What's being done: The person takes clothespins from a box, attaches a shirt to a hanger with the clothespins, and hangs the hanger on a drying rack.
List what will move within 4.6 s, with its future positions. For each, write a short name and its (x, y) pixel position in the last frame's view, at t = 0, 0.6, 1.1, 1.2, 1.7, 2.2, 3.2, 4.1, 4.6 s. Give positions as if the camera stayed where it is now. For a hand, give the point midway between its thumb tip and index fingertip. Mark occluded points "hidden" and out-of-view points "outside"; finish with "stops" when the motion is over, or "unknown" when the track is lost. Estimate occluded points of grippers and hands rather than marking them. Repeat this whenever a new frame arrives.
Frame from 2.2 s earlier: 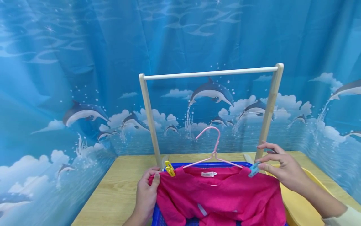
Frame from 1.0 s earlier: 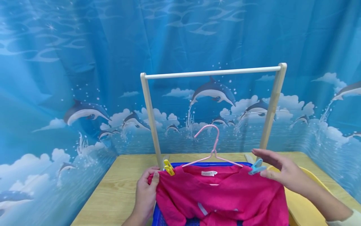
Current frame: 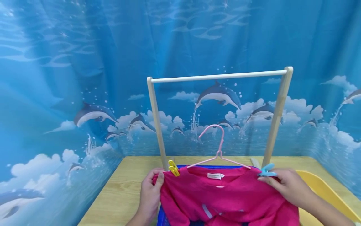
pink T-shirt pinned to a pink hanger: (225, 195) (225, 192) (230, 191) (231, 191) (231, 188) (236, 181) (236, 181) (246, 177) (252, 176)
blue plastic basket: (211, 207) (211, 207) (211, 207) (211, 207) (211, 207) (211, 207) (211, 212) (208, 209) (198, 211)
left hand: (164, 171) (167, 174) (167, 171) (165, 170) (159, 179) (165, 193) (167, 204) (157, 206) (143, 212)
right hand: (261, 182) (264, 177) (272, 178) (273, 178) (271, 168) (277, 158) (277, 155) (290, 150) (300, 147)

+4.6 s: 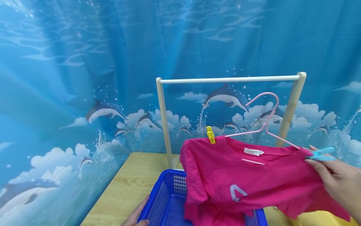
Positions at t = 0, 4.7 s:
pink T-shirt pinned to a pink hanger: (257, 181) (276, 160)
blue plastic basket: (201, 211) (152, 210)
left hand: (149, 208) (107, 154)
right hand: (309, 155) (336, 129)

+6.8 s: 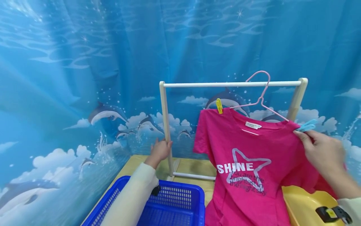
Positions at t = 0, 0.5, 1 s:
right hand: (301, 133) (294, 139) (298, 138)

